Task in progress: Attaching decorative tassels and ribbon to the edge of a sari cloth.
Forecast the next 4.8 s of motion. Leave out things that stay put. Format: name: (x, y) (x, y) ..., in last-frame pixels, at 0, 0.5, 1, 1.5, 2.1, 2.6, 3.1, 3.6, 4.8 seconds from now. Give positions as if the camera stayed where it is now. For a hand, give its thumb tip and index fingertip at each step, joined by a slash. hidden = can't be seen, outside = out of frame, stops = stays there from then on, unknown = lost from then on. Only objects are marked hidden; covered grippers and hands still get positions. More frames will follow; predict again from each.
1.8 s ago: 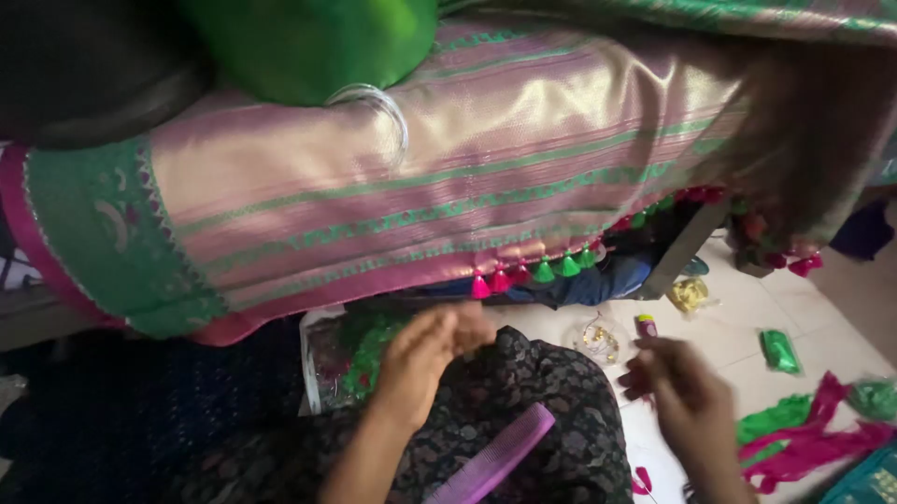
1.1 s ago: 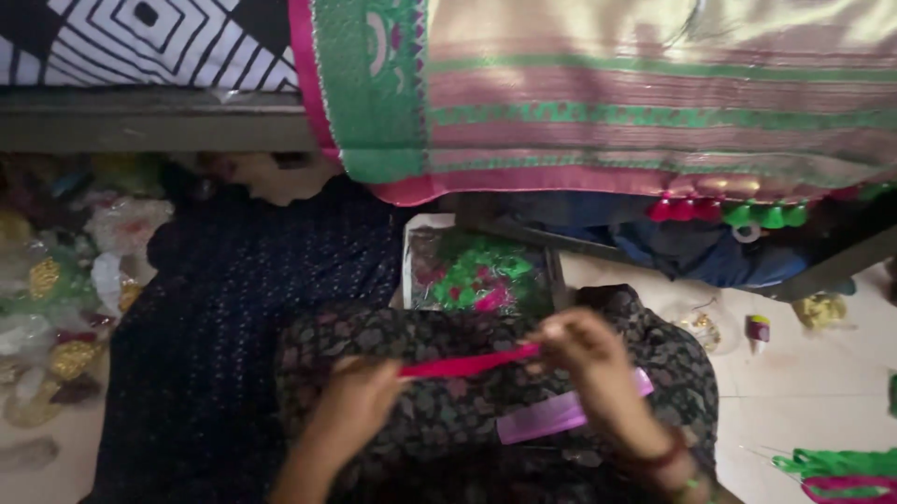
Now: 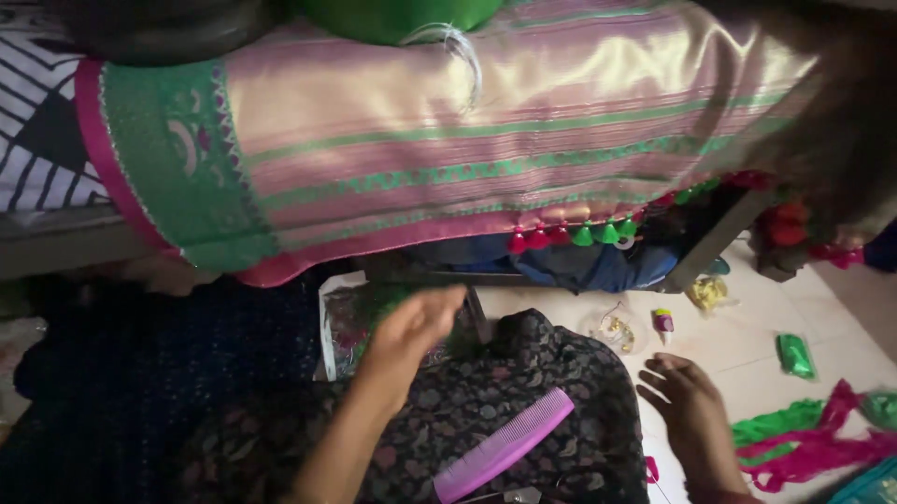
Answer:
black-handled scissors: (530, 494) hidden hidden hidden (746, 352) (778, 314) (604, 432) (549, 454) (549, 454)
pink and green silk sari: (462, 140) (484, 146) (492, 149) (481, 150) (468, 152) (481, 148) stops
left hand: (448, 318)/(456, 294) (535, 222)/(562, 229) (553, 235)/(563, 238) (588, 258)/(583, 244) (596, 244)/(607, 229) (621, 259)/(618, 247) (540, 281)/(542, 276) (498, 349)/(503, 330) (491, 400)/(519, 382)
right hand: (671, 365)/(659, 360) (635, 293)/(615, 283) (629, 289)/(615, 293) unknown

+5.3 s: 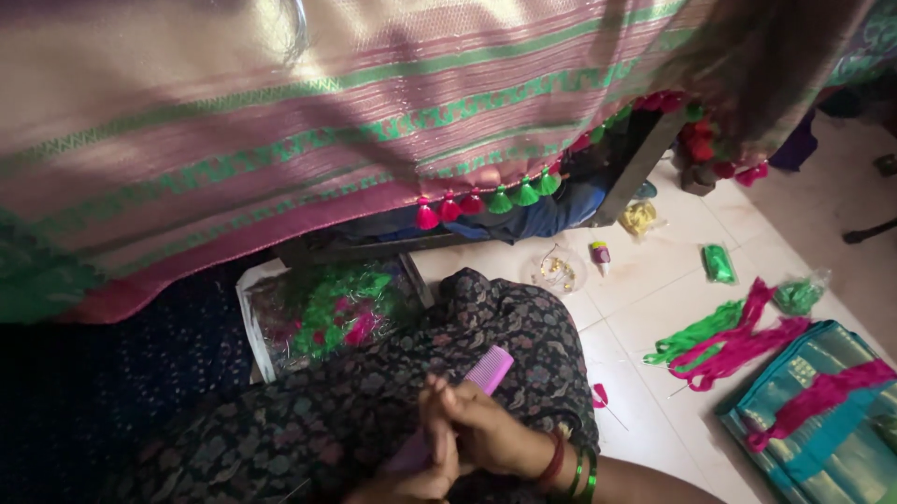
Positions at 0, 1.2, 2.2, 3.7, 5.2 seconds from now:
left hand: (449, 472)/(444, 414) (366, 362)/(381, 394) (476, 414)/(464, 409) (411, 318)/(416, 297) (392, 372)/(404, 363)
right hand: (449, 387)/(444, 438) (499, 263)/(481, 271) (455, 281)/(443, 291) (578, 313)/(569, 310) (770, 255)/(765, 251)

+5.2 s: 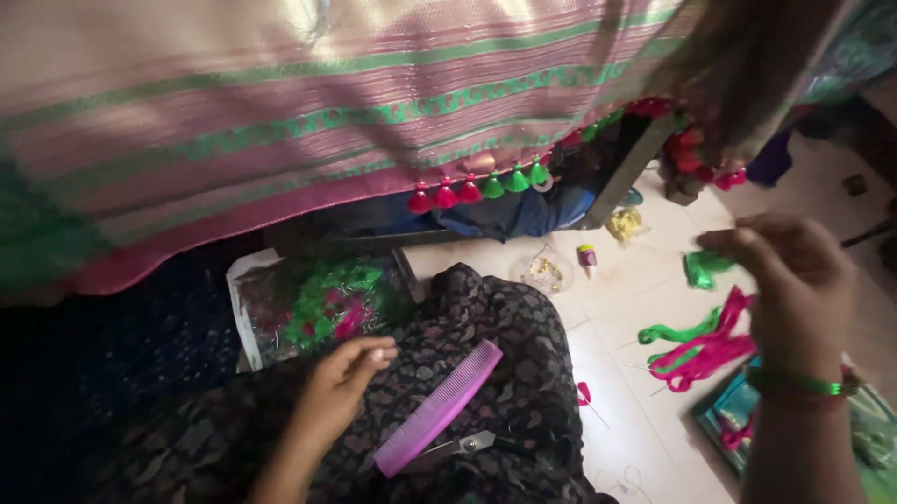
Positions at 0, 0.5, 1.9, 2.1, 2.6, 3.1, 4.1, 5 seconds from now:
purple plastic comb: (440, 407) (440, 407) (407, 436) (421, 418) (481, 438) (603, 286) (555, 328) (598, 301)
green thread bundle with needle: hidden (469, 330) (250, 412) (307, 402) (415, 385) (532, 328) (499, 351) (507, 350)
left hand: (379, 353)/(391, 346) (456, 378)/(448, 372) (212, 391)/(215, 372) (185, 377)/(180, 359) (397, 379)/(408, 369) (469, 348)/(477, 344) (449, 356)/(448, 366) (450, 373)/(452, 382)
right hand: (745, 240)/(741, 236) (516, 278)/(512, 272) (437, 438)/(413, 425) (448, 422)/(430, 409) (443, 393)/(431, 377) (611, 294)/(601, 298) (581, 355)/(580, 339) (592, 325)/(599, 319)

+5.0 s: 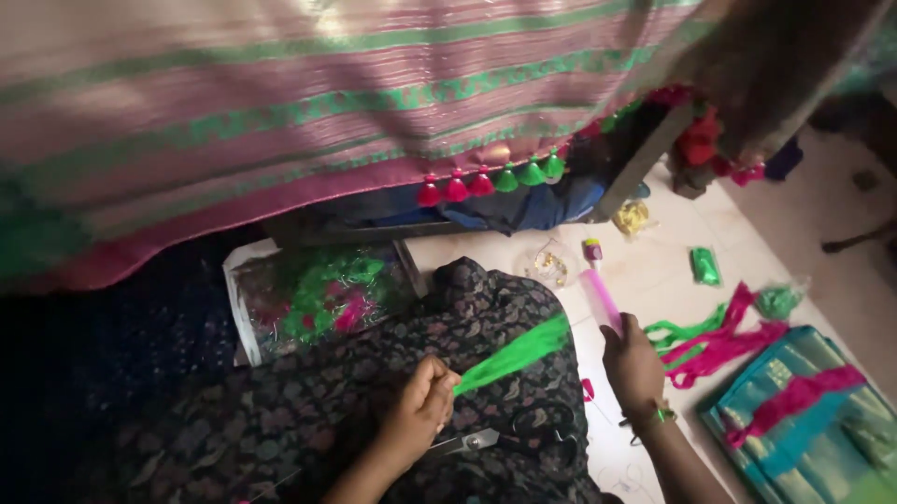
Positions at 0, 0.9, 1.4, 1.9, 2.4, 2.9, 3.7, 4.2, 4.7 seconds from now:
purple plastic comb: (608, 307) (588, 315) (623, 303) (388, 384) stops
green thread bundle with needle: (513, 356) (501, 358) (425, 361) (496, 319) (589, 263) hidden hidden hidden (431, 286)
pink and green silk sari: (364, 91) (364, 91) (364, 91) (364, 91) (364, 91) (382, 95) (388, 94) (396, 101) (385, 101)
left hand: (453, 377)/(455, 387) (435, 385)/(438, 393) (349, 338)/(354, 341) (418, 366)/(422, 345) (435, 337)/(426, 337) (421, 227)/(433, 218) (452, 251)/(462, 246) (449, 249)/(461, 253) (422, 231)/(447, 234)
right hand: (601, 331)/(609, 325) (591, 347)/(591, 332) (618, 339)/(615, 326) (449, 358)/(432, 344) (880, 144)/(843, 160) (495, 258)/(492, 252) (480, 261)/(468, 261) (504, 218)/(506, 204) (457, 223)/(463, 216)

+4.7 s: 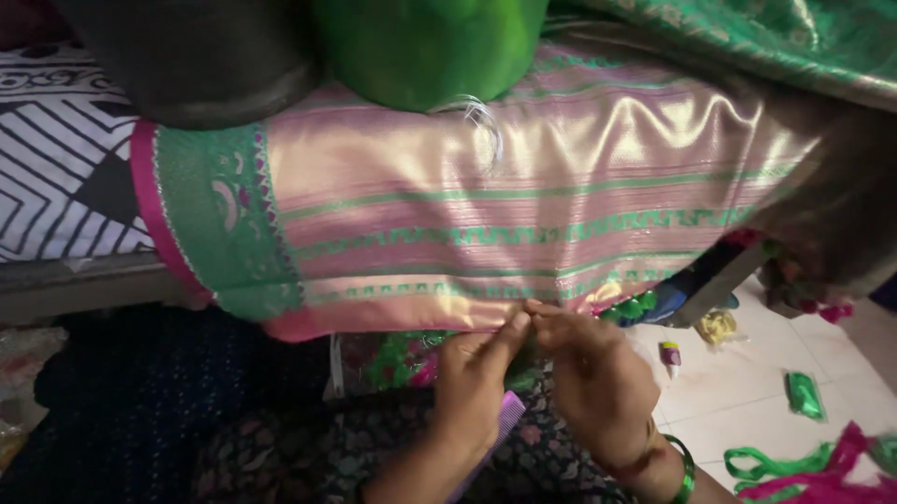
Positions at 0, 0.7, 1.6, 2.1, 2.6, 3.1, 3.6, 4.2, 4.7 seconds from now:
green thread bundle with needle: (524, 368) (522, 360) (566, 273) (670, 224) (559, 413) (508, 347) (505, 339) (502, 353) (528, 357)
pink and green silk sari: (498, 217) (488, 224) (479, 207) (478, 201) (486, 214) (484, 212) (489, 208) (476, 205) (482, 206)
left hand: (517, 322)/(536, 326) (519, 324)/(536, 318) (504, 307)/(527, 299) (503, 308)/(520, 298) (527, 334)/(527, 317) (501, 345)/(516, 345) (497, 345)/(511, 350) (477, 336)/(472, 320) (514, 300)/(515, 297)
right hand: (553, 328)/(559, 325) (581, 299)/(586, 294) (684, 192)/(690, 188) (838, 335)/(820, 324) unknown

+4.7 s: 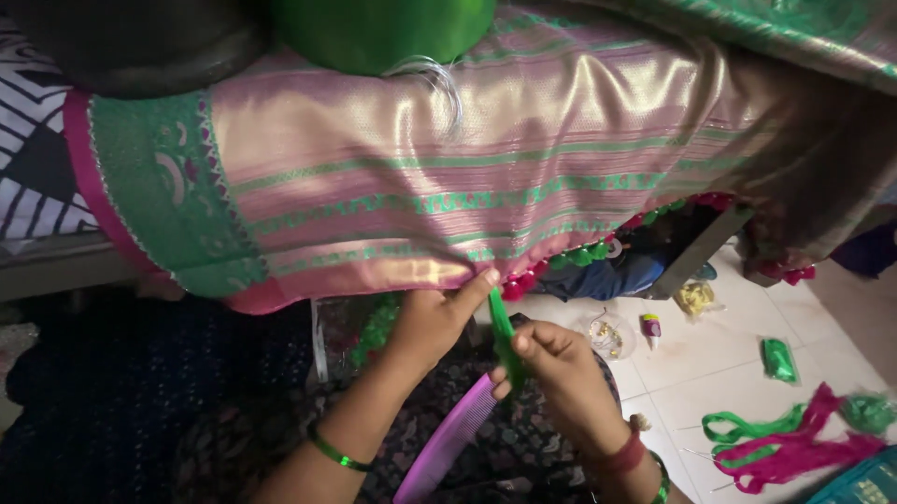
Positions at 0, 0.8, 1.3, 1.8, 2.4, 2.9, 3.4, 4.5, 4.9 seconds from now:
purple plastic comb: (447, 437) (447, 437) (447, 437) (447, 437) (445, 442) (471, 458) (556, 313) (475, 450) (475, 450)
green thread bundle with needle: (505, 333) (515, 347) (482, 340) (474, 314) (473, 328) (463, 323) (460, 335) (482, 313) (495, 341)
pink and green silk sari: (455, 182) (463, 189) (444, 183) (448, 186) (445, 184) (453, 175) (457, 175) (445, 191) (481, 192)
left hand: (488, 277)/(491, 273) (473, 308)/(485, 295) (478, 297)/(498, 301) (459, 287)/(455, 270) (489, 279)/(494, 282) (482, 273)/(486, 277) (485, 274)/(493, 278) (480, 326)/(495, 328) (496, 312)/(490, 295)
right hand: (520, 339)/(499, 347) (509, 308)/(492, 331) (480, 353)/(468, 358) (489, 291)/(478, 296) (468, 453)/(448, 439) (484, 467)/(471, 435) (560, 339)/(526, 305) (515, 310)/(505, 302) (514, 305)/(508, 312)

